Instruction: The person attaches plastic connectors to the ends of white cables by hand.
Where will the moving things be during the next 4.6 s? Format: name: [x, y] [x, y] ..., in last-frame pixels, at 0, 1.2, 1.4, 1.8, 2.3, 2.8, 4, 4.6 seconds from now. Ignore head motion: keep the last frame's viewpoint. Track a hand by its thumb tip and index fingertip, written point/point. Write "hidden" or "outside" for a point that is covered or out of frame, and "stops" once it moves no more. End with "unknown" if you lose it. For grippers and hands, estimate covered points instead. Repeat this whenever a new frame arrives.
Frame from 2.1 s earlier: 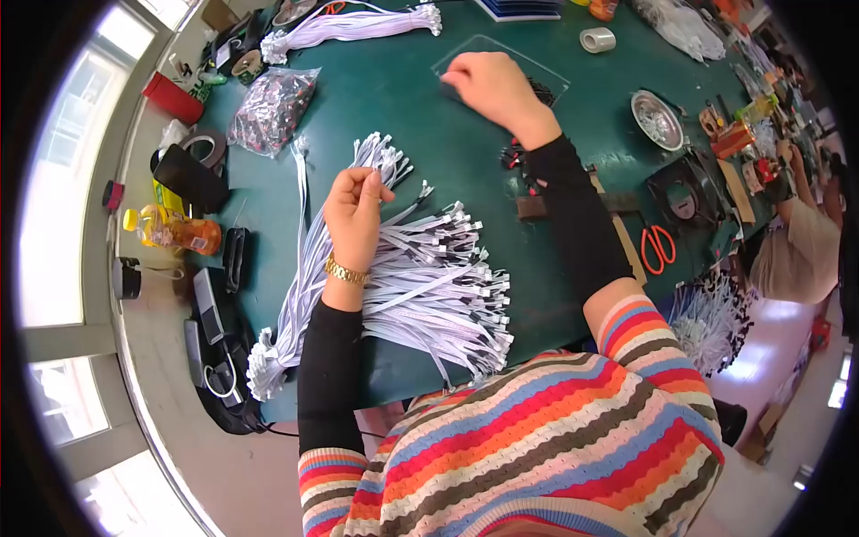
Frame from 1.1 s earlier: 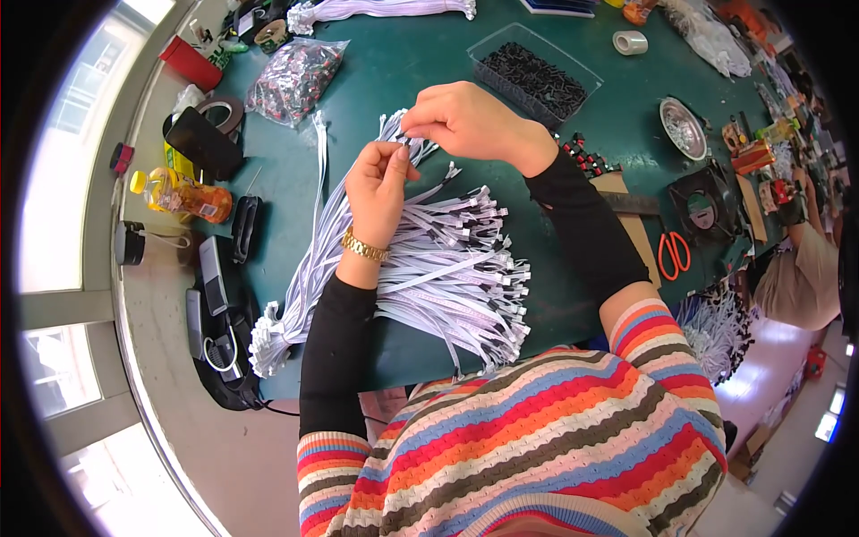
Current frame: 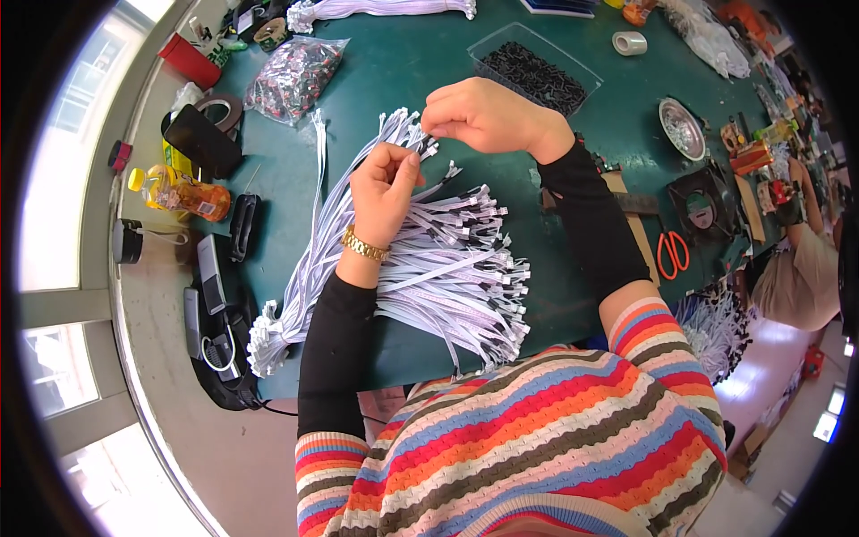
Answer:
small black plastic connector: [425, 137] [419, 133] [419, 134] [430, 136] [433, 139] [404, 128] [403, 139] [405, 144]
right hand: [435, 135]/[442, 133] [436, 138]/[431, 133] [434, 139]/[441, 139] [447, 140]/[439, 136] [438, 153]/[443, 141] [408, 126]/[407, 124] [407, 134]/[407, 132] [415, 143]/[408, 135]

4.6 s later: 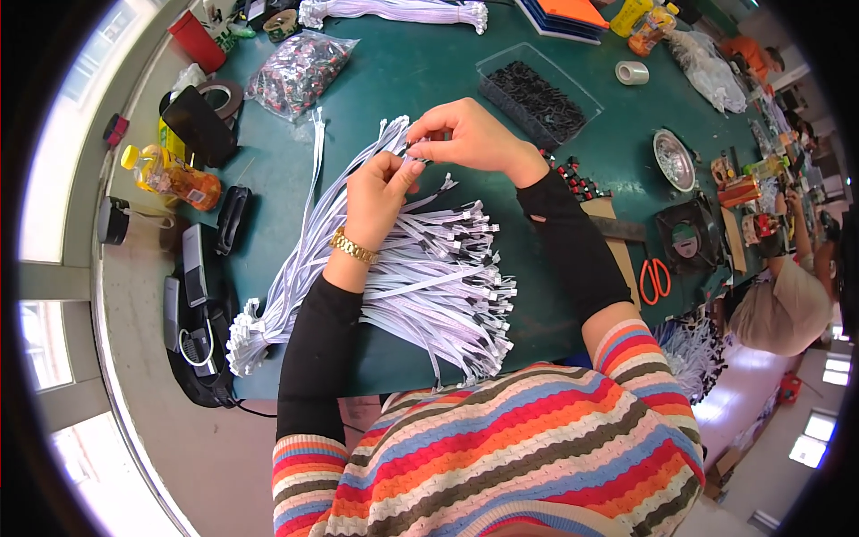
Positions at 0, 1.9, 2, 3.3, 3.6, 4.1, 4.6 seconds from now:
left hand: [418, 167]/[407, 164] [441, 200]/[436, 199] [443, 201]/[437, 198] [407, 160]/[409, 153] [395, 156]/[398, 159] [394, 155]/[394, 163] [397, 154]/[399, 156]
right hand: [417, 152]/[410, 143] [452, 127]/[446, 124] [447, 128]/[440, 125] [520, 95]/[515, 74] [535, 116]/[535, 107] [536, 117]/[533, 107] [542, 121]/[542, 115]

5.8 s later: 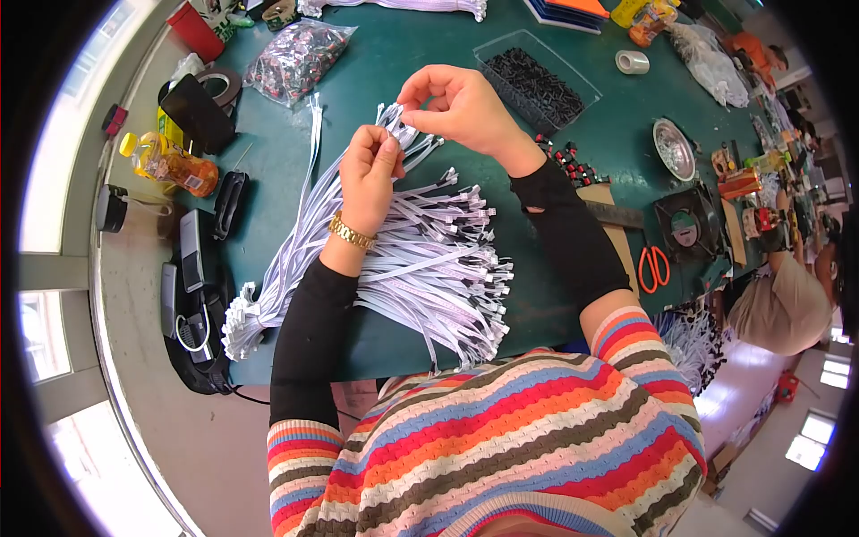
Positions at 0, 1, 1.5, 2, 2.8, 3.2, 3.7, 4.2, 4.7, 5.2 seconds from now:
small black plastic connector: [401, 113] [399, 133] hidden hidden hidden hidden hidden hidden hidden hidden
small black plastic connector: hidden hidden hidden hidden [392, 108] [390, 121] [396, 138] [399, 145] hidden hidden
left hand: [392, 137]/[393, 146] [406, 144]/[395, 150] [406, 142]/[402, 138] [404, 141]/[402, 146] [392, 136]/[390, 142] [396, 136]/[386, 127] [421, 152]/[406, 167] [424, 154]/[409, 166] [419, 147]/[418, 156] [431, 164]/[425, 166]
right hand: [404, 119]/[403, 105] [411, 134]/[407, 129] [460, 90]/[458, 76] [534, 97]/[535, 88] [398, 111]/[397, 103] [397, 121]/[397, 118] [406, 134]/[403, 131] [408, 144]/[403, 141] [416, 137]/[417, 134] [437, 139]/[433, 134]

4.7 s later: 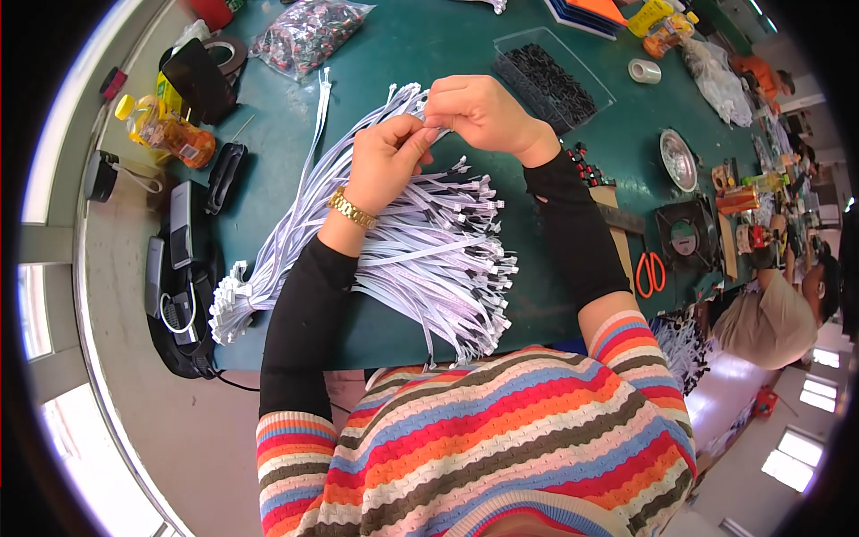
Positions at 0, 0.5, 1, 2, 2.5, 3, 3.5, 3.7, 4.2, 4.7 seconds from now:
left hand: [433, 131]/[430, 141] [443, 150]/[435, 152] [425, 146]/[416, 147] [415, 145]/[411, 145] [425, 143]/[419, 146] [415, 141]/[414, 143] [445, 177]/[435, 176] [444, 182]/[436, 183] [452, 192]/[442, 193] [403, 139]/[392, 141]
right hand: [432, 121]/[433, 118] [448, 126]/[445, 121] [443, 129]/[442, 123] [439, 134]/[428, 108] [436, 130]/[435, 122] [431, 136]/[426, 122] [426, 120]/[422, 108] [431, 123]/[423, 108] [445, 147]/[442, 137] [442, 135]/[443, 133]

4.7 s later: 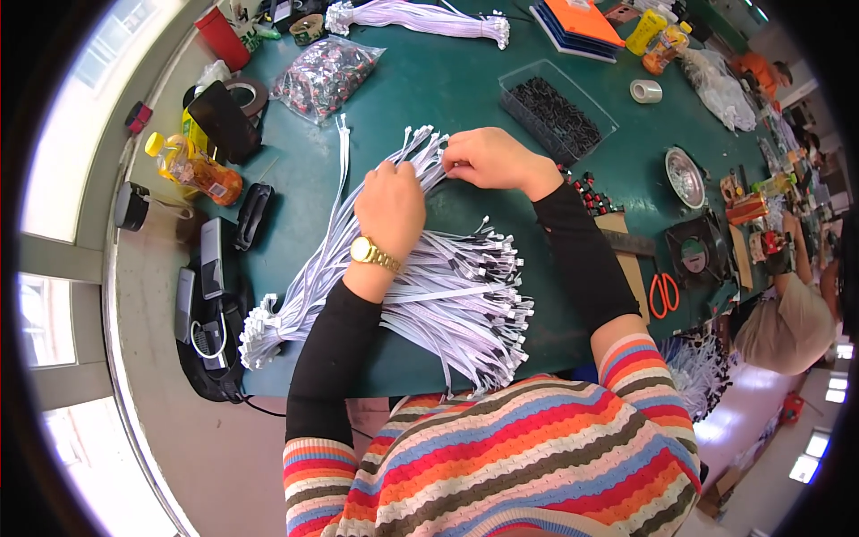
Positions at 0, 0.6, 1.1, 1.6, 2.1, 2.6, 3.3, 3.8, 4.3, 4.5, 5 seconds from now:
small black plastic connector: hidden hidden hidden hidden hidden [430, 140] [428, 143] [426, 158] [435, 138] [428, 141] [429, 145]
left hand: [418, 181]/[409, 183] [424, 159]/[424, 151] [430, 166]/[435, 161] [423, 166]/[427, 166] [411, 162]/[418, 170] stops
right hand: [455, 176]/[456, 173] [439, 167]/[433, 161] [549, 120]/[547, 107] [552, 122]/[551, 118] [491, 115]/[489, 109] [444, 139]/[436, 134] [444, 142]/[439, 137] [446, 158]/[437, 153] [449, 134]/[441, 129] [442, 138]/[435, 133] [443, 142]/[435, 139]

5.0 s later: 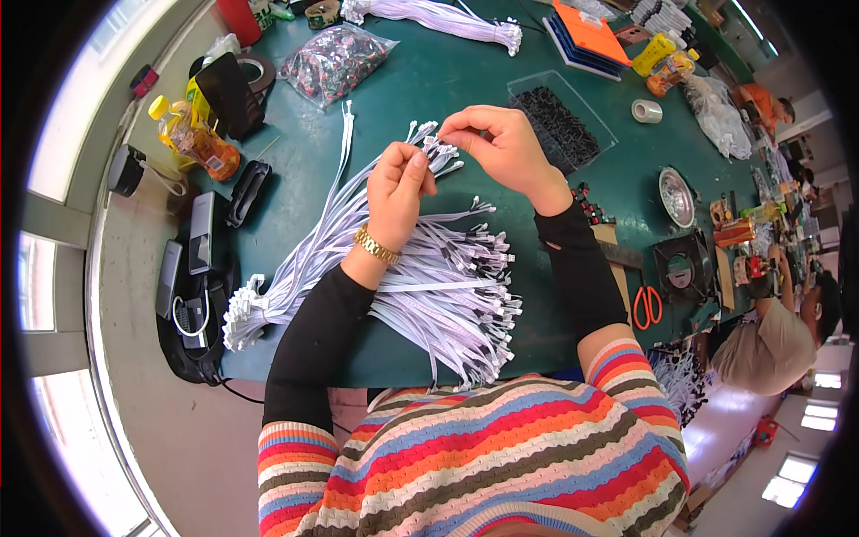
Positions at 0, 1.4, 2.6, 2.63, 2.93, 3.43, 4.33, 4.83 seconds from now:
left hand: [420, 155]/[423, 165] [435, 168]/[429, 167] [448, 160]/[443, 164] [448, 161]/[443, 166] [453, 167]/[443, 176] [469, 215]/[460, 212] [437, 163]/[441, 167] [429, 160]/[434, 163]
right hand: [451, 137]/[444, 132] [448, 161]/[432, 127] [452, 151]/[448, 146] [453, 150]/[449, 145] [459, 152]/[459, 145] [456, 169]/[454, 164] [549, 128]/[548, 115] [554, 127]/[555, 126]

